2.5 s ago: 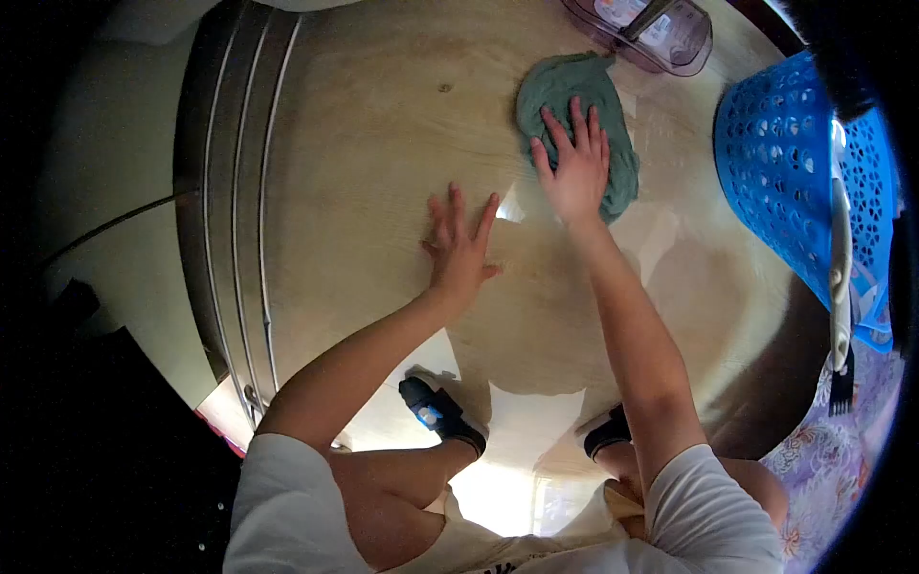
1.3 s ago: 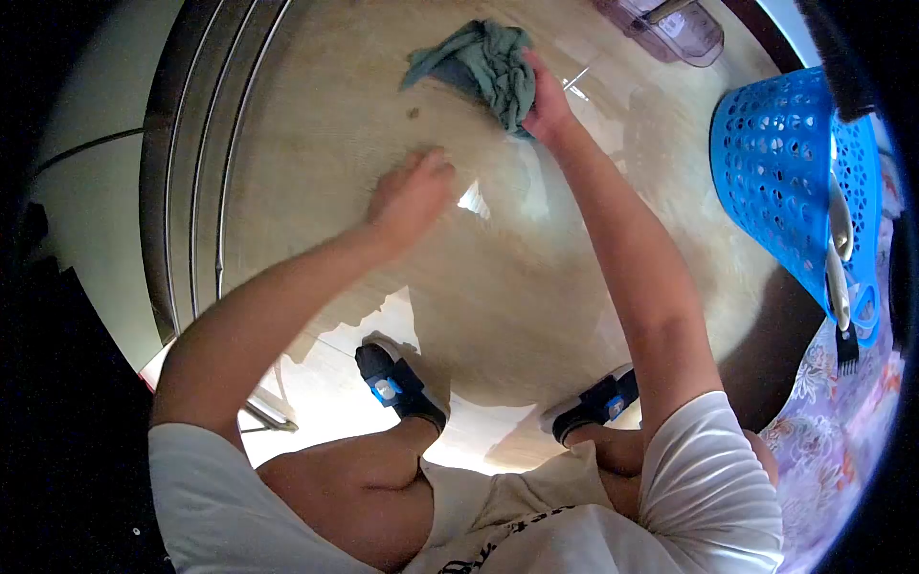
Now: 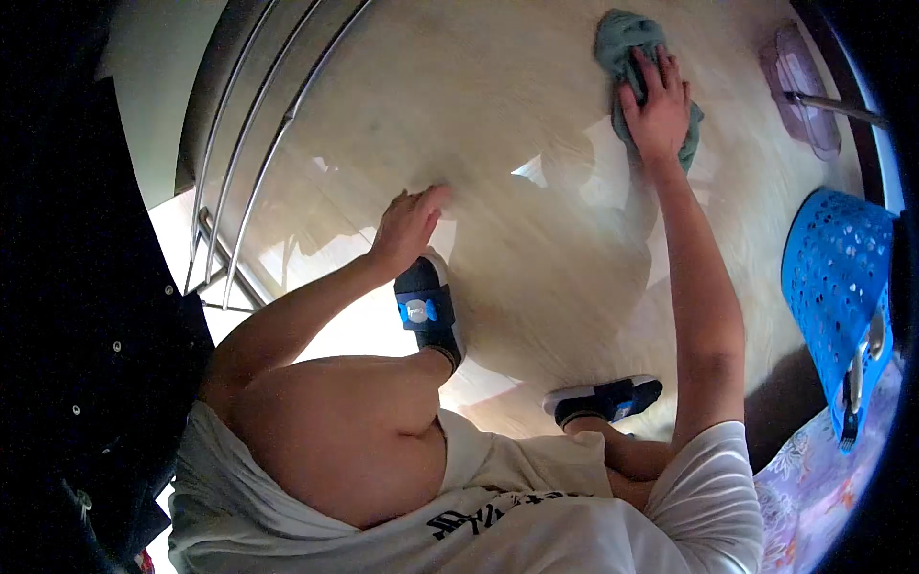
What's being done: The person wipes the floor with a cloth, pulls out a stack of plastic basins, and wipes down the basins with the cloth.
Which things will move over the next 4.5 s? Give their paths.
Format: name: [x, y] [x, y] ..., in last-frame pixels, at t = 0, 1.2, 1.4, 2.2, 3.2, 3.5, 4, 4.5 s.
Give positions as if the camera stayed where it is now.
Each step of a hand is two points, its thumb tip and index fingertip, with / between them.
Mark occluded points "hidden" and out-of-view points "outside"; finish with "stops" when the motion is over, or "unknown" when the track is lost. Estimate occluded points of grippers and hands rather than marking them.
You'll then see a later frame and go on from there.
green cleaning cloth: [643, 83] [738, 88] [584, 119] [670, 182] [706, 369] [721, 360] [710, 402] [611, 405]
left hand: [437, 211]/[444, 198] [503, 221]/[507, 211] [544, 201]/[550, 188] [570, 189]/[580, 182] [567, 362]/[572, 371] [566, 344]/[573, 357] [483, 359]/[494, 364] [505, 380]/[514, 385]
right hand: [618, 86]/[630, 52] [721, 71]/[731, 49] [549, 142]/[550, 110] [633, 213]/[646, 165] [704, 347]/[718, 355] [703, 348]/[725, 340] [728, 375]/[742, 375] [602, 403]/[616, 399]

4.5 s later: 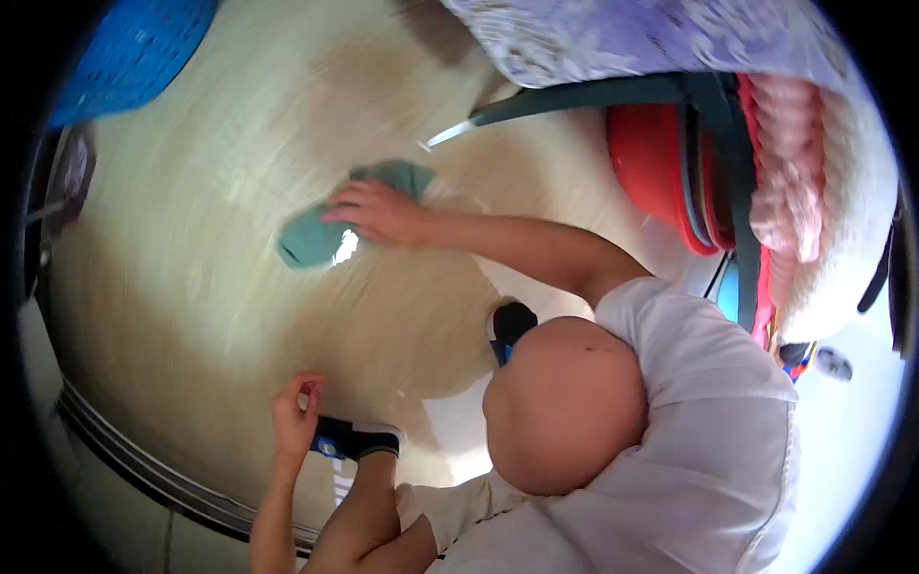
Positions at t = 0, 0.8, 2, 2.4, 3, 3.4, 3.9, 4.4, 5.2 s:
green cleaning cloth: [352, 215] [611, 161] [600, 97] [584, 98] [570, 125] [470, 137] [614, 117] [591, 67] [553, 85]
purple floral sheet: [632, 36] [632, 36] hidden hidden hidden hidden hidden [482, 9] [482, 9]
left hand: [312, 389]/[318, 377] [394, 315]/[400, 307] unknown
right hand: [355, 229]/[328, 221] [654, 173]/[637, 129] [586, 78]/[641, 82] [631, 90]/[673, 85] [572, 140]/[578, 111] [492, 165]/[477, 143] [675, 88]/[676, 73] [640, 72]/[650, 57] [644, 81]/[635, 63]

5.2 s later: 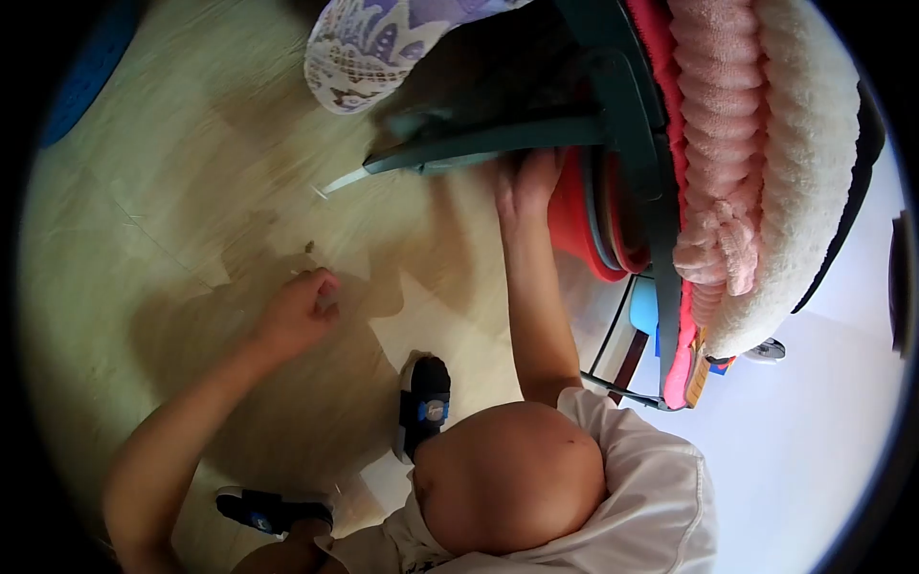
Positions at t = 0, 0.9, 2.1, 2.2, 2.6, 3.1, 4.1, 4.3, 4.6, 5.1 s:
green cleaning cloth: [452, 126] [395, 119] [398, 226] [398, 226] [430, 235] [530, 241] [511, 383] [510, 410] [507, 417] [522, 418]
beige basin with owl print: hidden hidden hidden hidden hidden hidden [602, 303] [596, 322] [584, 318] [590, 326]
stack of red, blue and beige plastic basins: [600, 212] [600, 212] [600, 212] [600, 212] [600, 212] [600, 212] [578, 302] [570, 320] [556, 317] [554, 318]
small brown scrap of debris: [309, 247] [309, 247] [309, 247] [309, 246] [232, 222] [140, 193] hidden hidden hidden hidden
left hand: [332, 310]/[333, 287] [313, 368]/[314, 355] [301, 261]/[310, 240] [303, 251]/[311, 235] [206, 209]/[207, 198] [134, 227]/[133, 194] [505, 262]/[497, 263] [490, 296]/[483, 295] [482, 283]/[465, 268] [514, 238]/[500, 230]
right hand: [551, 116]/[542, 98] [437, 146]/[439, 130] [442, 226]/[417, 210] [441, 228]/[417, 212] [491, 221]/[470, 208] [585, 245]/[574, 220] [569, 375]/[553, 361] [563, 395]/[549, 382] [563, 402]/[547, 385] [555, 401]/[541, 387]

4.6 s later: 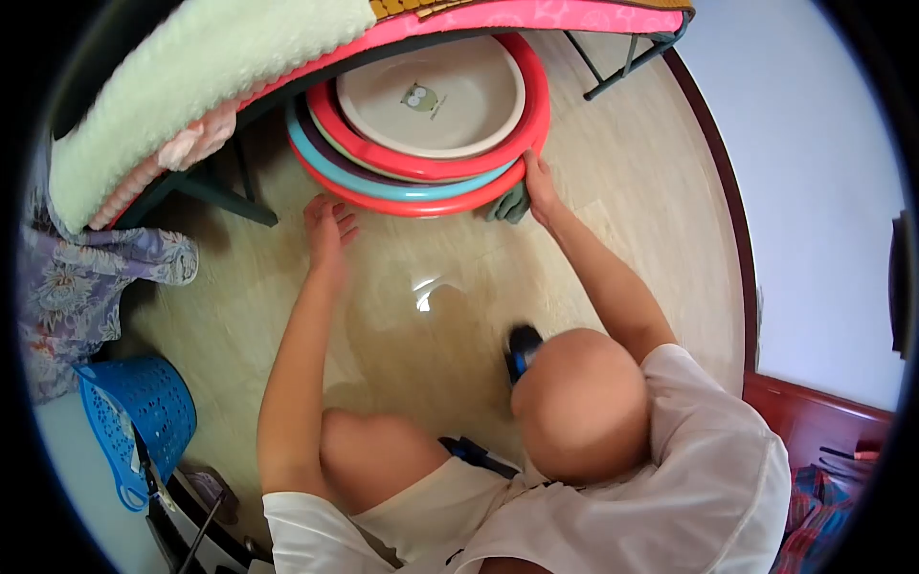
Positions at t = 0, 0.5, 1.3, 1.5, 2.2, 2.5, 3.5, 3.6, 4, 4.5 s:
green cleaning cloth: [508, 205] [516, 193] hidden hidden [683, 229] [707, 161] [728, 132] [730, 131] [657, 91] [594, 102]
beige basin with owl print: [431, 95] [437, 94] [463, 108] [534, 137] [608, 167] [595, 178] [641, 135] [663, 113] [659, 116] [637, 124]
stack of red, blue and beige plastic basins: [421, 121] [427, 120] [450, 131] [513, 152] [572, 194] stops
left hand: [327, 196]/[329, 195] [300, 166]/[309, 163] [302, 159]/[290, 162] [367, 157]/[368, 168] [569, 117]/[588, 102] [545, 110]/[570, 88] [591, 64]/[584, 56] [597, 58]/[590, 50] [596, 84]/[589, 71] [568, 92]/[574, 62]
right hand: [529, 145]/[512, 148] [526, 151]/[508, 155] [557, 175]/[544, 174] [616, 216]/[603, 219] [689, 213]/[694, 214] [733, 139]/[743, 126] [798, 128]/[802, 119] [800, 124]/[805, 116] [693, 72]/[698, 65] [580, 117]/[582, 91]

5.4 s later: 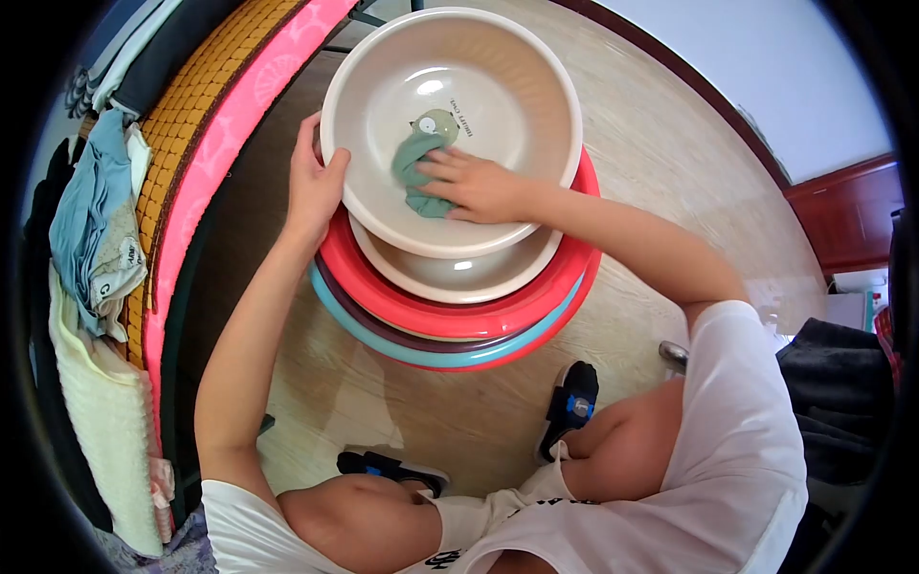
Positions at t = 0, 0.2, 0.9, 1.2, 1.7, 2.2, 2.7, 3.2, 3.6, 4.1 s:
green cleaning cloth: [427, 172] [387, 151] [449, 195] [390, 201] [516, 146] [436, 166] [490, 110] [463, 124] [409, 161] [497, 74]
beige basin with owl print: [452, 131] [453, 131] [452, 140] [445, 133] [482, 93] [507, 66] outside [402, 3] [413, 20] [440, 40]
left hand: [346, 153]/[338, 116] [348, 158]/[339, 123] [345, 163]/[333, 141] [338, 156]/[324, 149] [352, 101]/[332, 97] [357, 24]/[333, 22] outside [308, 61]/[249, 30] [351, 126]/[337, 111] [363, 154]/[323, 103]
right hand: [452, 205]/[429, 179] [412, 185]/[386, 168] [442, 217]/[434, 193] [378, 186]/[356, 175] [528, 174]/[517, 152] [434, 209]/[424, 159] [505, 126]/[481, 113] [477, 142]/[451, 130] [408, 195]/[384, 151] [499, 109]/[488, 81]

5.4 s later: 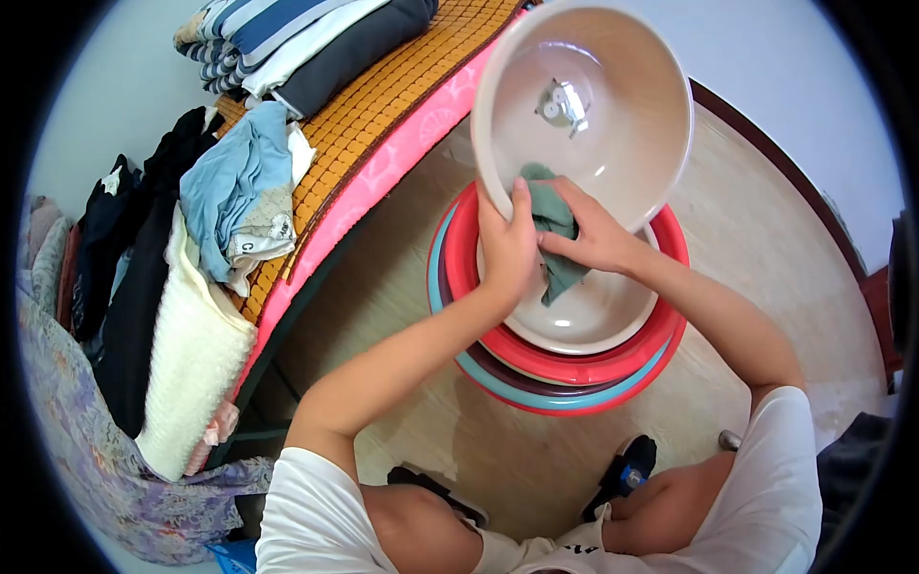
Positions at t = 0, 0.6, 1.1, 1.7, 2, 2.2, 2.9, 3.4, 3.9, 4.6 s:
green cleaning cloth: [551, 227] [620, 150] [552, 96] [596, 152] [584, 182] [540, 213] [596, 172] [561, 188] [554, 154] [611, 135]
beige basin with owl print: [579, 116] [616, 47] outside [569, 117] [579, 115] [580, 134] [576, 114] [575, 104] [582, 100] [585, 97]
left hand: [520, 181]/[508, 162] [541, 81]/[521, 45] [513, 75]/[497, 57] [491, 163]/[482, 112] [517, 172]/[501, 124] [514, 177]/[498, 141] [513, 171]/[494, 128] [508, 146]/[493, 123] [533, 130]/[496, 123] [522, 143]/[514, 124]
right hand: [540, 244]/[535, 193] [629, 165]/[615, 147] [555, 127]/[543, 92] [603, 171]/[582, 151] [563, 185]/[574, 156] [526, 203]/[521, 190] [579, 189]/[577, 170] [573, 237]/[562, 192] [547, 184]/[565, 136] [625, 139]/[624, 115]

